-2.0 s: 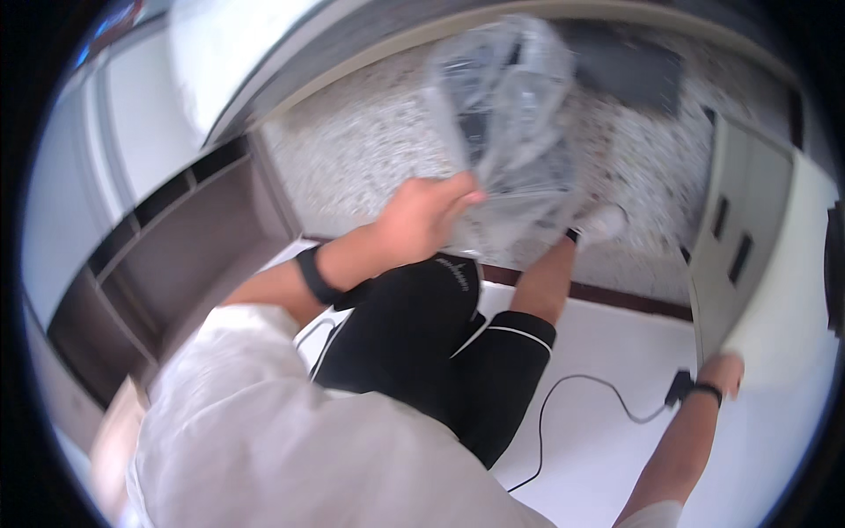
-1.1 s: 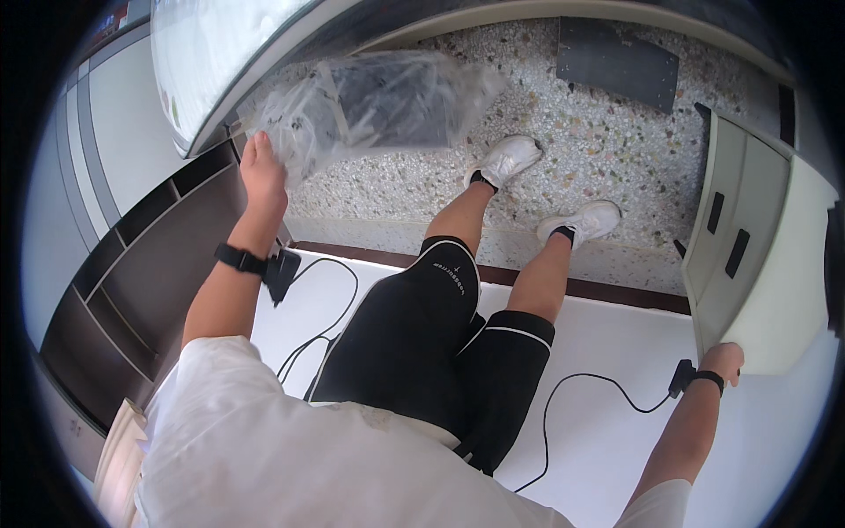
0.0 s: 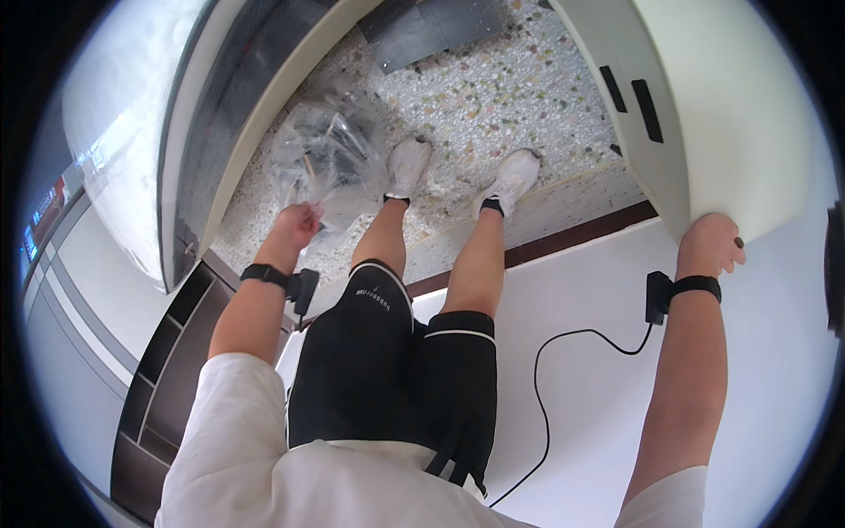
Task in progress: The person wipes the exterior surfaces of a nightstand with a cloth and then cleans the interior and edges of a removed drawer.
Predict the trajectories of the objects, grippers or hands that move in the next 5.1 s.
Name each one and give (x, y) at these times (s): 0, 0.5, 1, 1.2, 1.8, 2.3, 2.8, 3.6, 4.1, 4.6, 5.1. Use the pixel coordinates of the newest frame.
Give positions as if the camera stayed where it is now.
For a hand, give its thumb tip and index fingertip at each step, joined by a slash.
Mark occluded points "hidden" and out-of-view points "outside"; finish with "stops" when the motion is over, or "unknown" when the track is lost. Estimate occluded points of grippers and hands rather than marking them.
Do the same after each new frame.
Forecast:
clear plastic bag with dark panels and parts: (330, 156) (332, 160) (341, 159) (337, 176) (347, 184) (342, 178) (349, 165) (342, 166) (336, 165) (331, 157) (284, 177)
brown cloth: (738, 243) (745, 248) hidden hidden hidden hidden hidden hidden hidden (733, 232) (596, 272)
left hand: (307, 199)/(311, 200) (264, 188)/(269, 188) (332, 230)/(333, 230) (313, 234)/(308, 223) (344, 240)/(326, 224) (310, 213)/(304, 198) (368, 225)/(358, 208) (373, 242)/(349, 220) (364, 226)/(356, 223) (298, 233)/(293, 236) (233, 276)/(229, 274)
right hand: (731, 234)/(730, 251) (736, 240)/(734, 257) (752, 257)/(753, 270) (751, 244)/(755, 256) (737, 251)/(739, 255) (750, 259)/(746, 265) (761, 266)/(759, 272) (755, 255)/(756, 264) (749, 242)/(753, 251) (731, 222)/(735, 237) (610, 276)/(612, 267)

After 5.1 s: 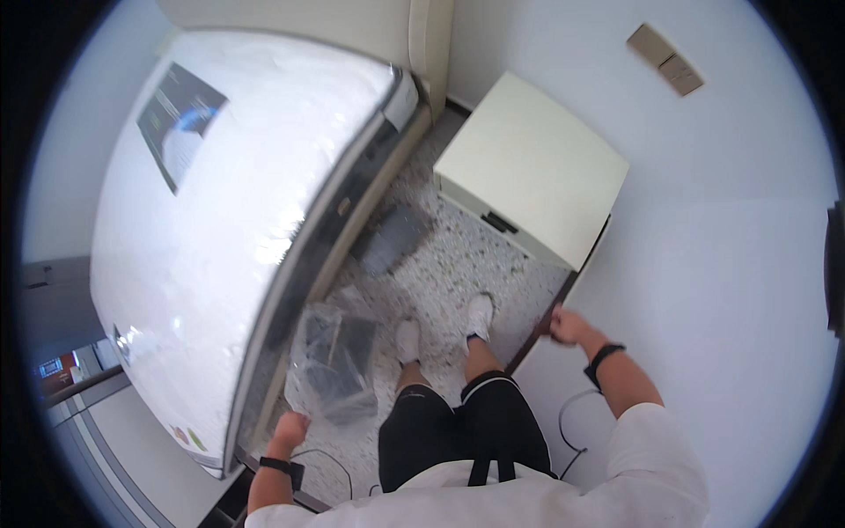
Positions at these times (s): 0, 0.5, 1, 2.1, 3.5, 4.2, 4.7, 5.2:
clear plastic bag with dark panels and parts: (333, 363) (305, 385) (329, 334) (537, 134) stops
brown cloth: (548, 326) (557, 397) (537, 382) (589, 183) (646, 311) (543, 363) (493, 438) (384, 500)
left hand: (313, 421)/(308, 423) (246, 446)/(238, 448) (266, 394)/(259, 398) (605, 69)/(599, 86) (421, 200)/(421, 206) (288, 350)/(290, 345) (279, 268)/(283, 271) (280, 279)/(282, 275)
right hand: (555, 321)/(556, 317) (548, 389)/(552, 381) (533, 374)/(532, 362) (616, 137)/(587, 160) (648, 309)/(648, 293) (550, 360)/(550, 341) (497, 444)/(495, 430) (404, 501)/(401, 502)

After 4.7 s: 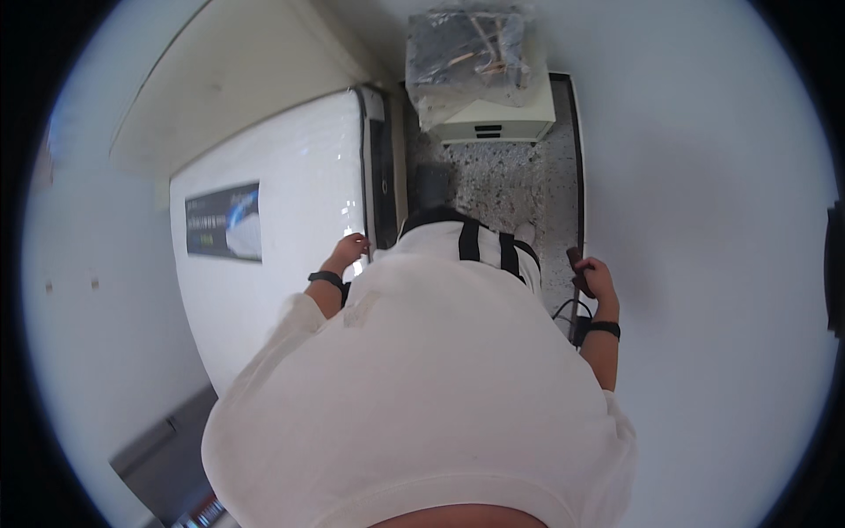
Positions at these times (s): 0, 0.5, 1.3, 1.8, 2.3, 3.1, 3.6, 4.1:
brown cloth: (580, 271) (531, 373) (465, 375) (453, 334) (432, 294) (342, 192) (470, 116) (471, 114)
left hand: (366, 240)/(370, 242) (370, 243)/(370, 242) (339, 219)/(343, 202) (347, 147)/(356, 127) (358, 154)/(367, 139) (340, 205)/(368, 202) (463, 116)/(480, 109) (464, 116)/(481, 111)
right hand: (585, 273)/(577, 263) (546, 364)/(545, 368) (478, 365)/(478, 367) (466, 328)/(464, 331) (443, 288)/(444, 290) (333, 197)/(333, 178) (458, 216)/(462, 212) (372, 261)/(373, 256)

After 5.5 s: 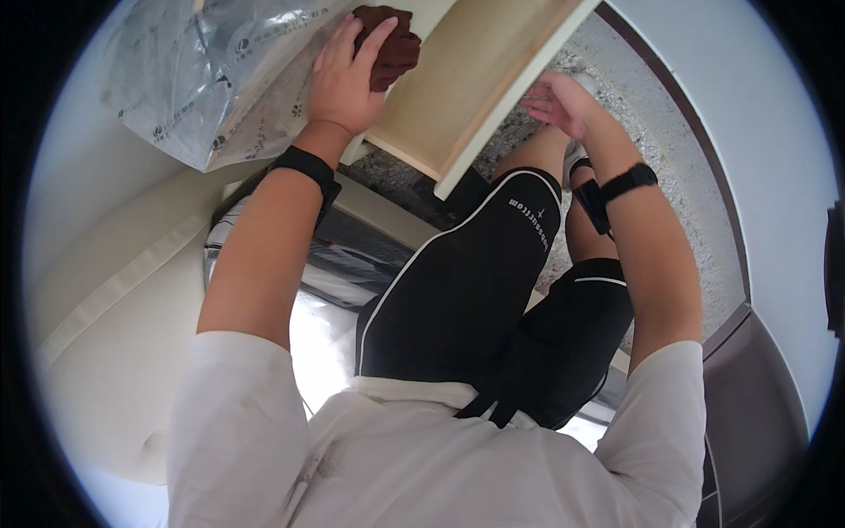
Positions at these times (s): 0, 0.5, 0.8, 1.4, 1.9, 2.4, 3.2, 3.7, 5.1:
brown cloth: (387, 46) (381, 43) (518, 174) (585, 163) (588, 200) (667, 115) (695, 109) (683, 64) (490, 193)
pale green wooden drawer with black handle: (475, 73) (511, 78) stops
left hand: (386, 66)/(395, 20) (372, 63)/(382, 20) (481, 183)/(522, 151) (424, 35)/outside (428, 30)/outside (398, 43)/(417, 2) (417, 43)/(434, 7) (510, 84)/(487, 68) (492, 282)/(473, 269)
right hand: (534, 71)/(523, 78) (708, 200)/(688, 189) (598, 264)/(633, 216) (552, 133)/(535, 125) (580, 227)/(568, 194) (681, 120)/(659, 109) (710, 100)/(702, 94) (688, 56)/(680, 38) (499, 199)/(480, 195)

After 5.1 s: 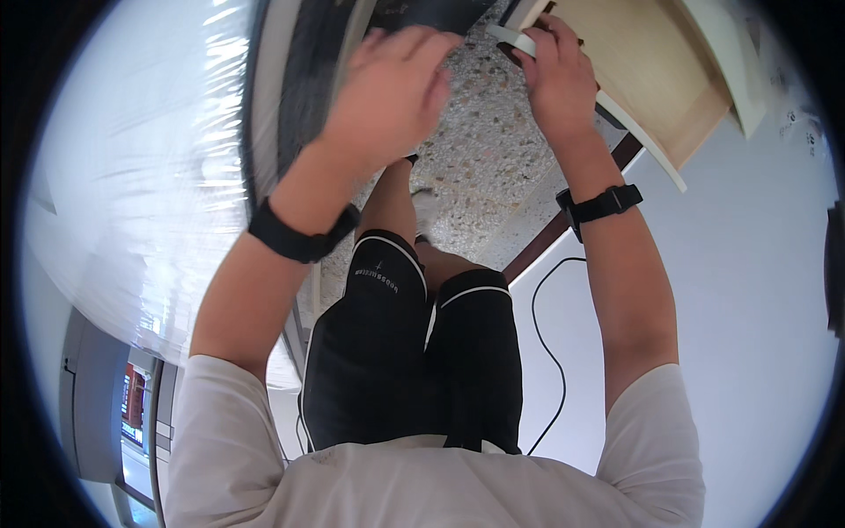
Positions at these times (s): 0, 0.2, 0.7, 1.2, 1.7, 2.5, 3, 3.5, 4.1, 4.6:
brown cloth: (531, 42) (566, 43) (583, 69) (657, 133) (617, 87) (591, 102) (650, 141) (655, 133) (593, 82) (643, 153)
left hand: (437, 66)/(455, 34) (515, 65)/(545, 19) (472, 58)/(500, 10) (446, 50)/outside (471, 57)/(473, 20) (440, 73)/(449, 30) (424, 73)/(421, 27) (431, 70)/(437, 23) (434, 75)/(439, 30) (437, 82)/(440, 35)
right hand: (520, 52)/(529, 31) (521, 62)/(522, 35) (562, 93)/(567, 70) (656, 162)/(659, 138) (605, 117)/(599, 89) (590, 127)/(587, 101) (646, 176)/(654, 150) (613, 147)/(630, 119) (569, 119)/(571, 93) (648, 182)/(657, 158)

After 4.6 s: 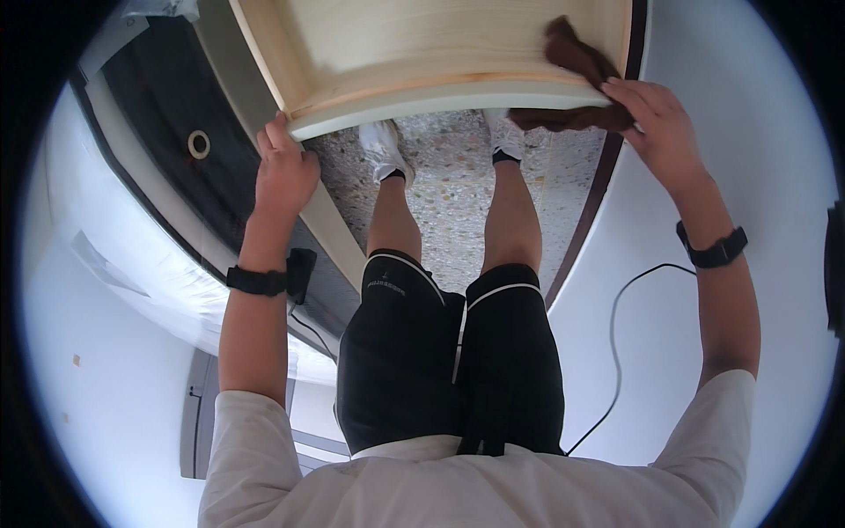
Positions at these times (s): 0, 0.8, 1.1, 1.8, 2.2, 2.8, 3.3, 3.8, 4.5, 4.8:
brown cloth: (588, 86) (462, 169) (457, 186) (461, 167) (460, 164) (457, 166) (422, 160) (303, 184) (472, 37) (333, 108)
left hand: (302, 152)/(281, 114) (423, 181)/(425, 157) (394, 165)/(405, 159) (454, 180)/(450, 134) (417, 167)/(420, 130) (410, 185)/(420, 158) (382, 214)/(373, 170) (353, 251)/(354, 238) (207, 198)/(208, 185) (275, 150)/(267, 124)
right hand: (620, 126)/(608, 85) (520, 204)/(534, 186) (501, 206)/(527, 201) (478, 188)/(498, 158) (512, 178)/(511, 176) (529, 174)/(534, 148) (502, 219)/(510, 201) (384, 249)/(367, 220) (486, 156)/(499, 84) (351, 145)/(312, 97)

